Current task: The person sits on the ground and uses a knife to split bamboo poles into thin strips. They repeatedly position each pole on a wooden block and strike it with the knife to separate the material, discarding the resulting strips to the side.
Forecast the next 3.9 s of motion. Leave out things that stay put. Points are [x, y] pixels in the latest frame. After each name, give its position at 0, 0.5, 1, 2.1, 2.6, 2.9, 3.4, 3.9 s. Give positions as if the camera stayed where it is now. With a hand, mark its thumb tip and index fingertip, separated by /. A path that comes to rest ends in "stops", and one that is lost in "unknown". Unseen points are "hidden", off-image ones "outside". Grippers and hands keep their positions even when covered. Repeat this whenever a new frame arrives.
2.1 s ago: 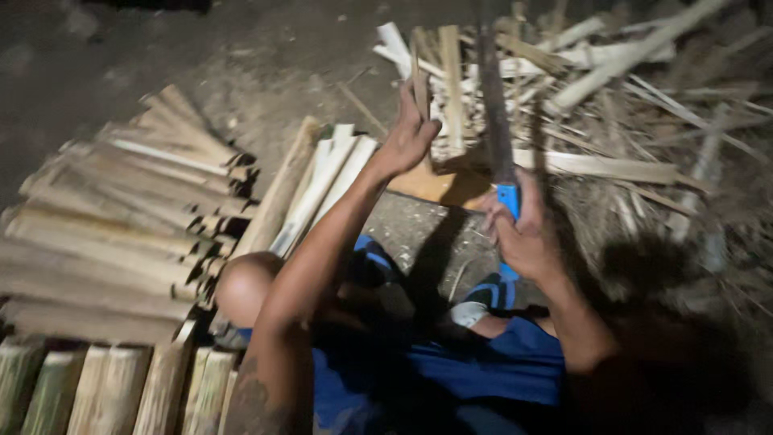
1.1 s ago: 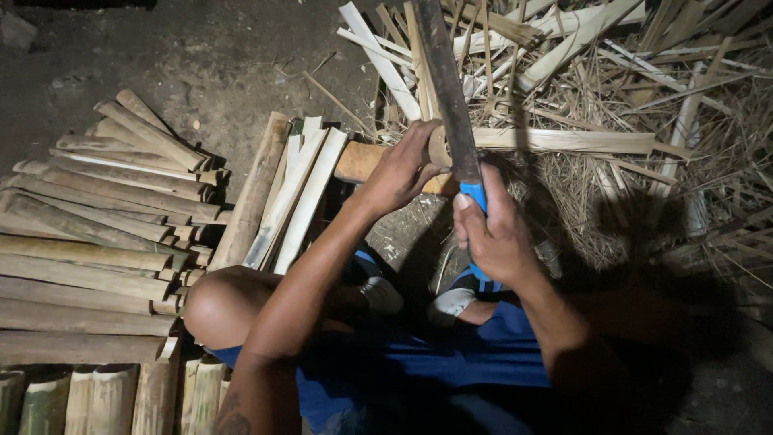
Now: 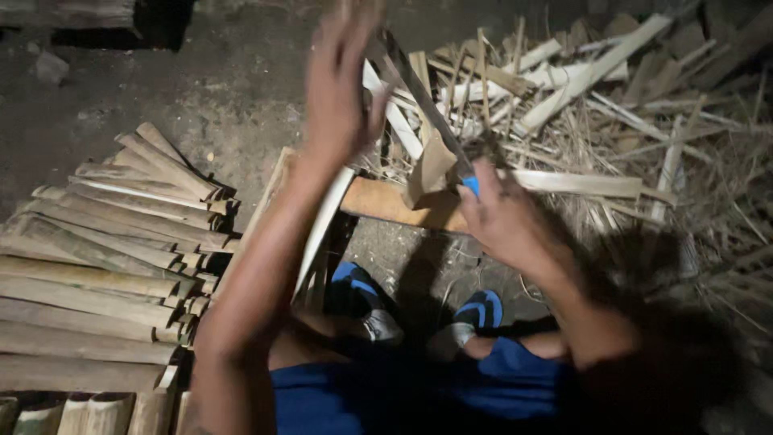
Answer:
machete with blue handle: [437, 123] [424, 161] [419, 202] [417, 207] [404, 207] [413, 210] [443, 195] [391, 173]
split bamboo slat: [430, 167] [418, 161] [399, 129] [378, 123] [347, 135] [345, 143] [391, 167] [388, 176]
left hand: [390, 84]/[366, 42] [349, 74]/[346, 67] [392, 95]/[403, 72] [374, 102]/[366, 80] [333, 105]/[322, 88] [298, 100]/[291, 83] [384, 134]/[374, 129] [379, 153]/[371, 151]
right hand: [468, 193]/[480, 167] [454, 212]/[460, 195] [428, 227]/[437, 205] [422, 222]/[426, 206] [424, 247]/[431, 236] [437, 252]/[442, 237] [461, 239]/[472, 220] [431, 239]/[429, 247]

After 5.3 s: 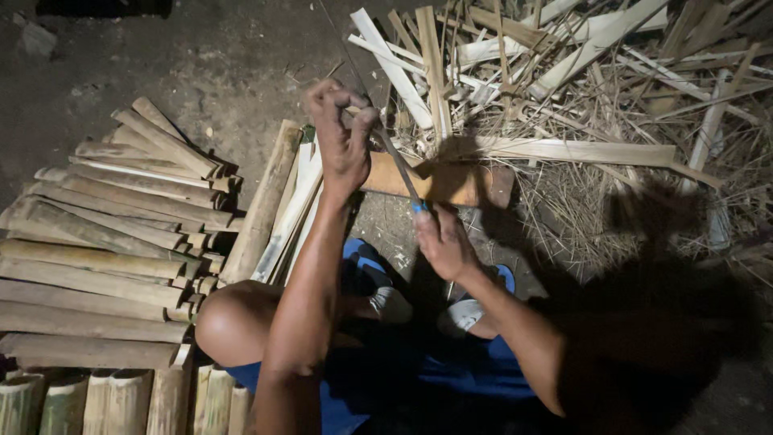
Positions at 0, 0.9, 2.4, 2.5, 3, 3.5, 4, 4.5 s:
machete with blue handle: [386, 143] [406, 157] [376, 159] [401, 176] [406, 182] [390, 158] [400, 163] [389, 163]
split bamboo slat: [377, 139] [379, 129] [356, 154] [352, 152] [354, 153] [356, 134] [349, 125] [301, 85]
left hand: [370, 109]/[357, 99] [356, 82]/[344, 84] [316, 107]/[328, 109] [303, 107]/[318, 114] [313, 113]/[331, 123] [354, 111]/[321, 90] [340, 88]/[288, 81] [310, 93]/[282, 83]
right hand: [427, 216]/[426, 233] [422, 204]/[424, 221] [416, 219]/[412, 222] [420, 215]/[419, 223] [429, 226]/[433, 237] [421, 217]/[422, 228] [418, 205]/[417, 219] [412, 202]/[412, 222]

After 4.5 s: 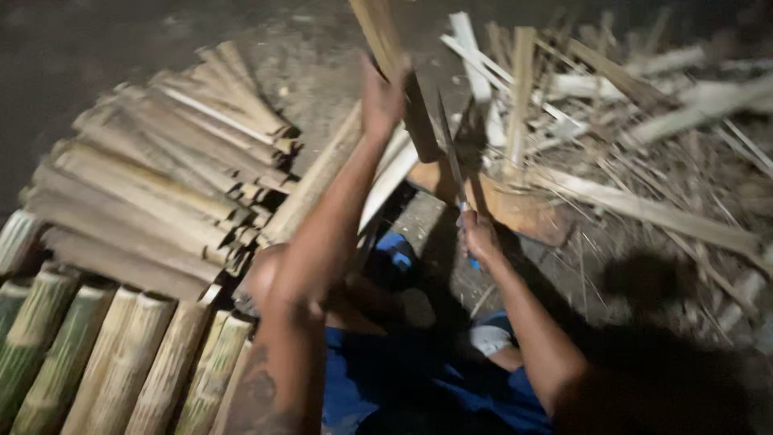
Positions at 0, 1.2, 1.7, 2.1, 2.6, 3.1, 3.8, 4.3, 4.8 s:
machete with blue handle: [453, 163] [313, 193] [358, 150] [497, 140] [636, 170] [608, 172] [595, 171] [610, 144] [595, 169]
split bamboo slat: [394, 66] [134, 270] stops
split bamboo slat: [314, 179] [314, 179] [298, 157] [373, 88] [556, 174] [567, 192] [571, 188] [570, 163] [553, 160]
left hand: [405, 76]/[380, 59] [299, 211]/[293, 205] [290, 193]/[265, 185] [392, 116]/[358, 73] [557, 202]/[576, 140] [567, 221]/[587, 161] [572, 213]/[582, 156] [547, 197]/[556, 138] [506, 0]/outside
right hand: [465, 206]/[458, 225] [349, 226]/[362, 221] [377, 208]/[388, 211] [490, 212]/[494, 204] [618, 264]/[643, 222] [602, 265]/[614, 230] [604, 256]/[622, 236] [631, 236]/[664, 205] [595, 213]/[606, 196]

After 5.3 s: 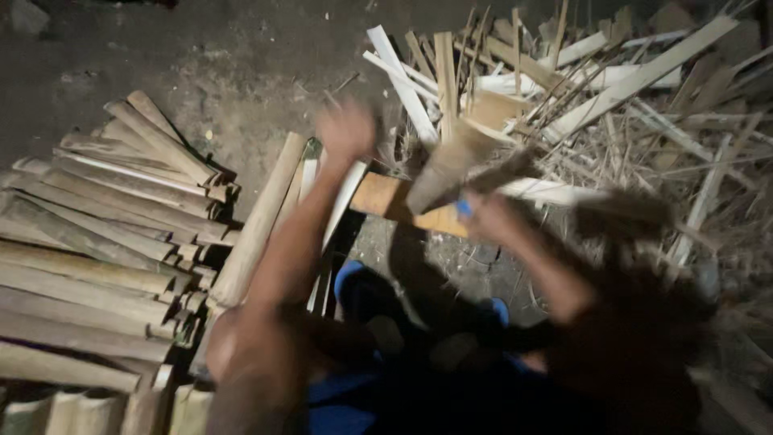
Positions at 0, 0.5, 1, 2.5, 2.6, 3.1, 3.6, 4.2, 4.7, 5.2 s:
machete with blue handle: [441, 197] [431, 216] [424, 208] [436, 192] [432, 174] [500, 169] [446, 211] [438, 215] [410, 199] [409, 191]
split bamboo slat: [447, 167] [494, 207] [388, 119] [424, 95] [423, 90] [414, 151] [420, 188] [421, 199] [409, 186] [411, 181]
thin yellowish bamboo strip: hidden hidden [419, 94] [454, 86] [458, 79] [483, 76] [519, 119] stops
left hand: [378, 114]/[370, 109] [409, 155]/[400, 151] [355, 68]/[370, 69] [423, 51]/[408, 19] [423, 50]/[410, 15] [393, 86]/[390, 79] [399, 148]/[388, 144] [408, 164]/[400, 161] [381, 143]/[376, 139] [405, 156]/[395, 137]
right hand: [468, 223]/[462, 200] [448, 234]/[447, 210] [426, 242]/[431, 233] [439, 213]/[446, 204] [443, 211]/[448, 200] [506, 229]/[513, 221] [470, 267]/[471, 259] [459, 264]/[456, 272] [428, 254]/[428, 254] [446, 263]/[441, 277]

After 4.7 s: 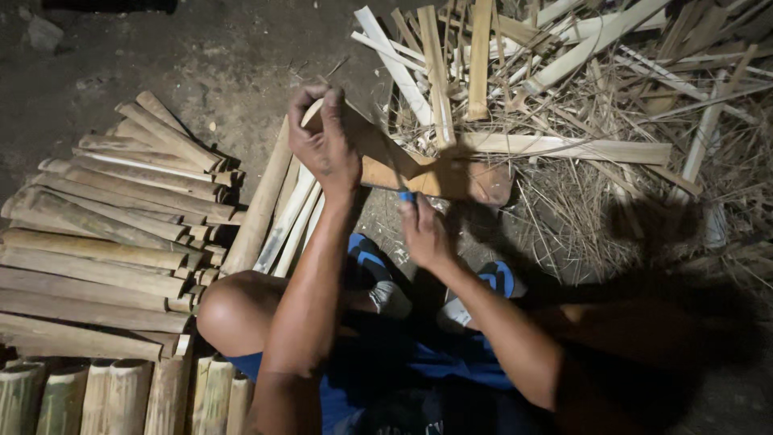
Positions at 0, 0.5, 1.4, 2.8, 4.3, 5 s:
machete with blue handle: [391, 157] [383, 147] [389, 141] [592, 190] [399, 147] [428, 163]
split bamboo slat: [366, 137] [365, 131] [365, 122] [428, 102] [371, 132] [385, 119]
left hand: [330, 95]/[326, 91] [354, 105]/[345, 88] [342, 71]/[334, 70] [452, 134]/[444, 122] [336, 86]/[353, 98] [384, 89]/[345, 60]
right hand: [412, 210]/[415, 210] [425, 215]/[424, 230] [409, 190]/[412, 201] [576, 202]/[578, 215] [443, 217]/[440, 224] [446, 214]/[446, 223]

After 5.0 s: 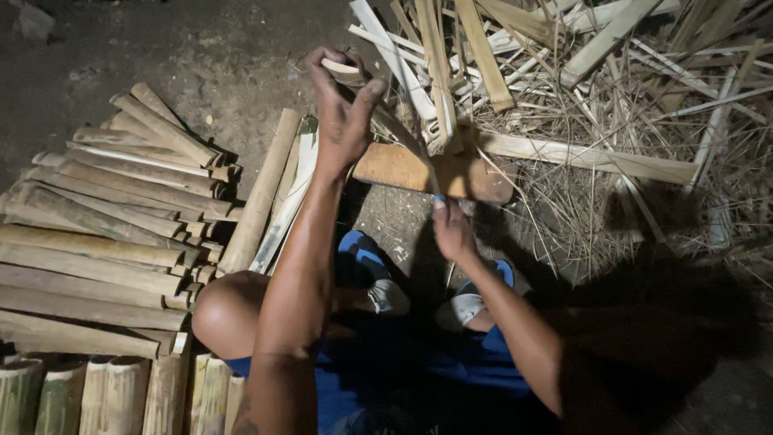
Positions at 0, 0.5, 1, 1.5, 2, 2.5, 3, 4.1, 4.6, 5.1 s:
machete with blue handle: [425, 157] [434, 168] [431, 182] [282, 180] [242, 241] [247, 214] [334, 162] [530, 116] [524, 110] [538, 95]
split bamboo slat: [380, 115] [364, 103] [275, 31] [155, 181] [76, 318] [73, 303] [73, 303] hidden hidden hidden
pale bamboo slat: [281, 217] [281, 217] [281, 217] [281, 217] [281, 217] [281, 217] [254, 216] [527, 185] [531, 181] [542, 176]
left hand: [378, 83]/[338, 53] [348, 67]/[298, 70] [316, 72]/[286, 65] [207, 196]/[179, 202] [134, 304]/[104, 338] [160, 285]/[136, 290] [302, 202]/[299, 198] [495, 181]/[490, 116] [508, 191]/[505, 129] [512, 195]/[514, 134]
right hand: [443, 209]/[443, 217] [437, 199]/[437, 208] [443, 216]/[443, 231] [334, 228]/[343, 217] [286, 258]/[291, 243] [298, 239]/[306, 225] [373, 209]/[380, 197] [530, 226]/[544, 180] [526, 219]/[532, 191] [533, 216]/[531, 200]

